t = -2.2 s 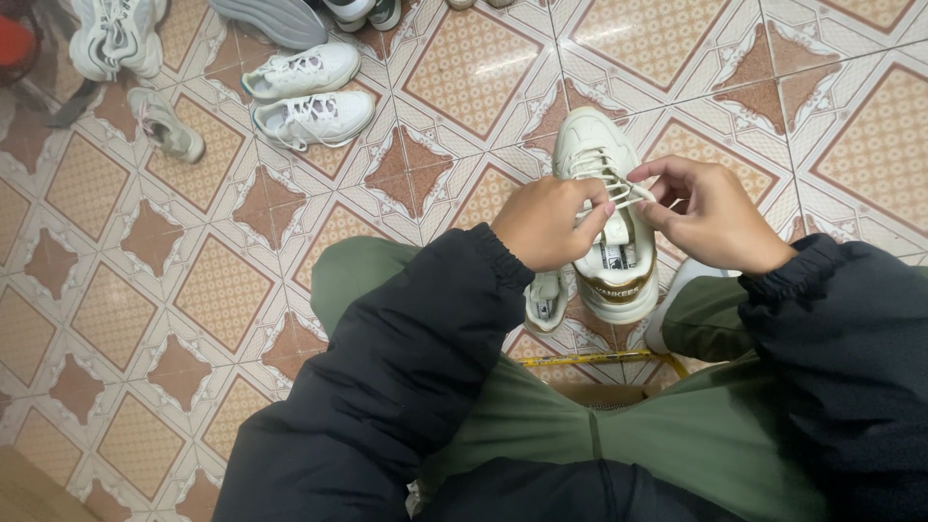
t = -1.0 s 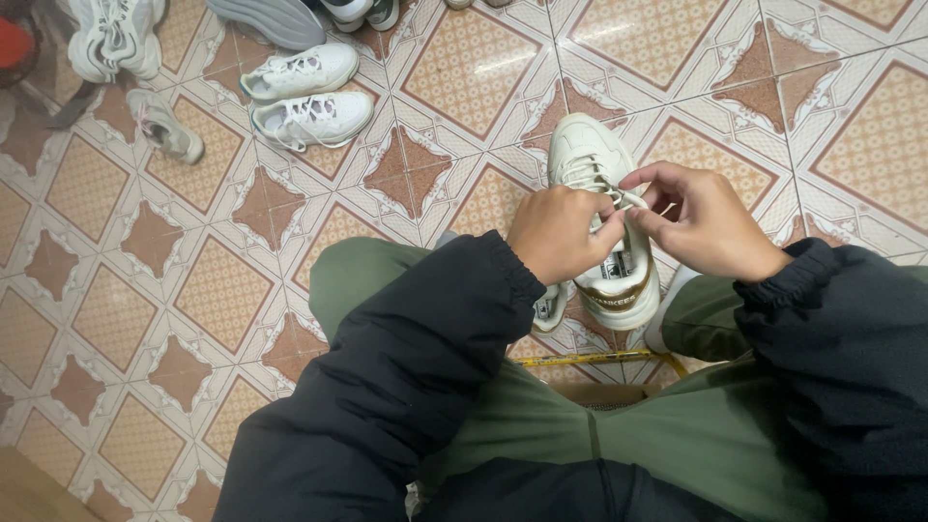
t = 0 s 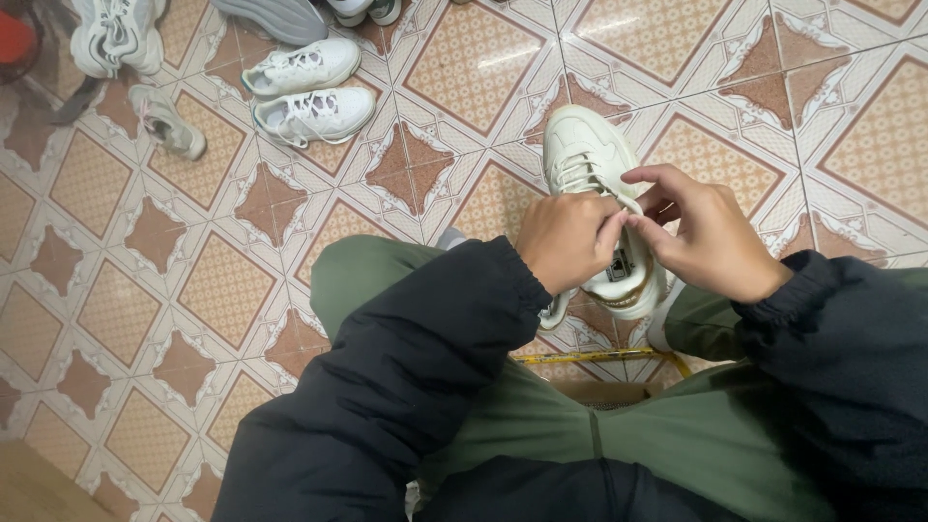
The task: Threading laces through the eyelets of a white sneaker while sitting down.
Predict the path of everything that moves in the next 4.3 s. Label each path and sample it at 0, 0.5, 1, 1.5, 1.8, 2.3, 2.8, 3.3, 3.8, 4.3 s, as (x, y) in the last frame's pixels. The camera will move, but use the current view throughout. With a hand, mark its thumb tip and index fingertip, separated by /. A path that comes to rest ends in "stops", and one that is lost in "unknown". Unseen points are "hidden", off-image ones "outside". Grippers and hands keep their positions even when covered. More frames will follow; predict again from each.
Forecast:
white sneaker with brown heel trim: (602, 207) (599, 201) (604, 195) (604, 202) (599, 200) (605, 210) (605, 222) (607, 217) (609, 220) (613, 226)
white shoelace: (589, 180) (581, 176) (583, 176) (604, 232) (600, 236) (604, 251) (622, 261) (626, 261) (632, 264) (641, 265)
left hand: (618, 216)/(606, 232) (619, 212)/(617, 223) (624, 208)/(615, 234) (608, 199)/(612, 228) (600, 194)/(605, 226) (610, 211)/(616, 196) (610, 220)/(609, 218) (615, 213)/(620, 213) (621, 216)/(618, 219) (629, 223)/(623, 224)
right hand: (635, 222)/(624, 181) (640, 219)/(632, 185) (638, 216)/(638, 192) (638, 219)/(628, 206) (638, 218)/(638, 210) (641, 212)/(652, 212) (633, 202)/(625, 206) (633, 210)/(631, 210) (633, 213)/(635, 216) (639, 197)/(641, 203)

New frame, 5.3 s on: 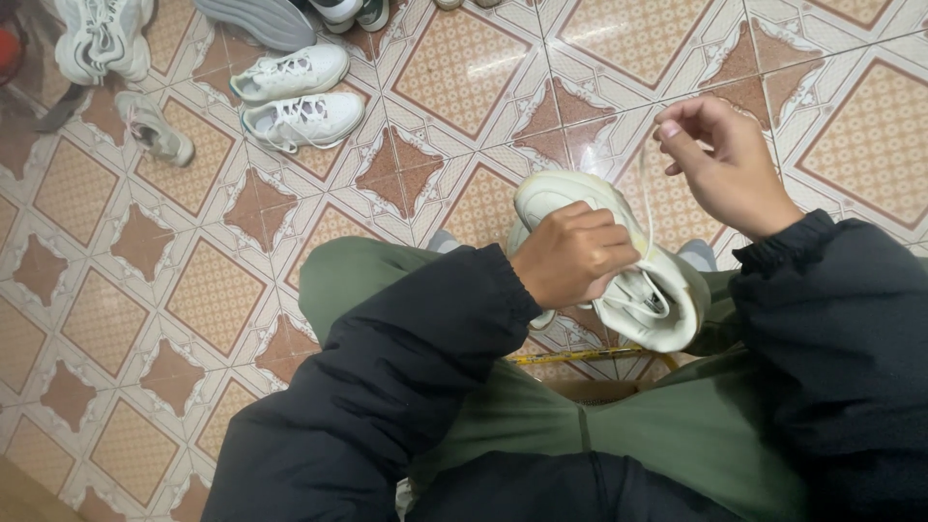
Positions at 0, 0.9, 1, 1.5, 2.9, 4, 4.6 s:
white sneaker with brown heel trim: (612, 258) (608, 228) (613, 229) (624, 261) (640, 168) (628, 200) (604, 228)
white shoelace: (648, 225) (634, 211) (645, 190) (671, 190) (721, 127) (638, 170) (619, 181)
left hand: (619, 253)/(618, 262) (621, 227)/(614, 227) (631, 234)/(617, 233) (640, 257)/(630, 255) (613, 212)/(589, 227) (610, 186)/(607, 199) (640, 216)/(623, 239)
right hand: (661, 131)/(658, 126) (643, 175)/(644, 187) (655, 151)/(658, 164) (701, 109)/(706, 133) (725, 126)/(729, 154) (662, 190)/(666, 203) (639, 207)/(641, 216)

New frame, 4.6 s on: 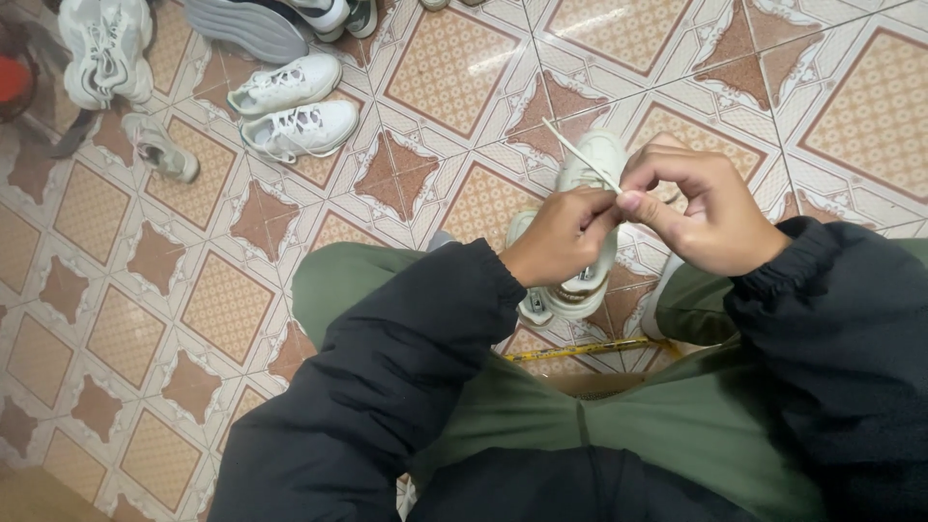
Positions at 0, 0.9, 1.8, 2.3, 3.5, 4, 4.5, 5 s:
white sneaker with brown heel trim: (586, 222) (563, 222) (561, 208) (552, 192) (564, 221) (575, 192) (562, 213) (610, 205)
white shoelace: (597, 174) (591, 187) (617, 195) (592, 203) (596, 214) (583, 180) (584, 189) (598, 188)
left hand: (622, 208)/(608, 232) (613, 218)/(602, 237) (586, 170)/(590, 204) (585, 173)/(593, 213) (590, 182)/(590, 228) (581, 174)/(581, 218) (572, 169)/(585, 216) (568, 160)/(599, 188)
right hand: (617, 199)/(620, 208) (608, 194)/(600, 198) (653, 197)/(690, 227) (595, 223)/(596, 225) (588, 215)/(600, 208) (606, 169)/(606, 200) (588, 175)/(585, 224) (630, 163)/(644, 213)

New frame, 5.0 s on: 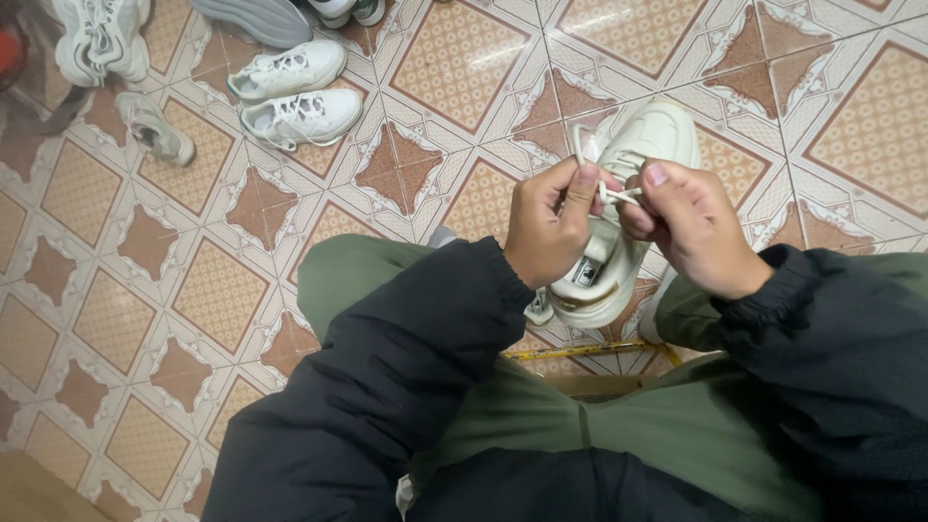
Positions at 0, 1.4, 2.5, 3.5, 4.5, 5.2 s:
white sneaker with brown heel trim: (626, 210) (565, 160) (667, 202) (600, 134) (617, 137) (618, 132)
white shoelace: (615, 193) (598, 159) (678, 188) (626, 134) (615, 144) (611, 145)
left hand: (586, 162)/(616, 192) (526, 143)/(550, 149) (628, 217)/(631, 198) (539, 161)/(558, 126) (549, 175)/(574, 134) (545, 173)/(559, 123)
right hand: (649, 168)/(661, 220) (748, 135)/(695, 153) (763, 140)/(705, 167) (734, 110)/(735, 143) (630, 167)/(627, 168) (636, 154)/(641, 162)

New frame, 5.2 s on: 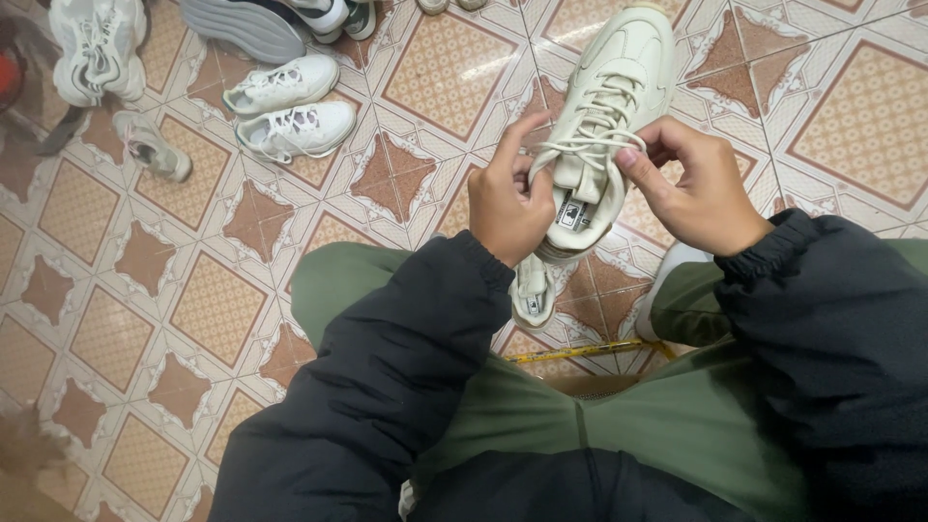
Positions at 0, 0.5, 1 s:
white sneaker with brown heel trim: (603, 128) (601, 163) (591, 157)
white shoelace: (597, 141) (573, 134) (595, 161)
left hand: (534, 170)/(546, 121) (543, 189)/(538, 127) (528, 183)/(481, 93)
right hand: (621, 149)/(627, 156) (633, 139)/(637, 178) (644, 151)/(647, 180)

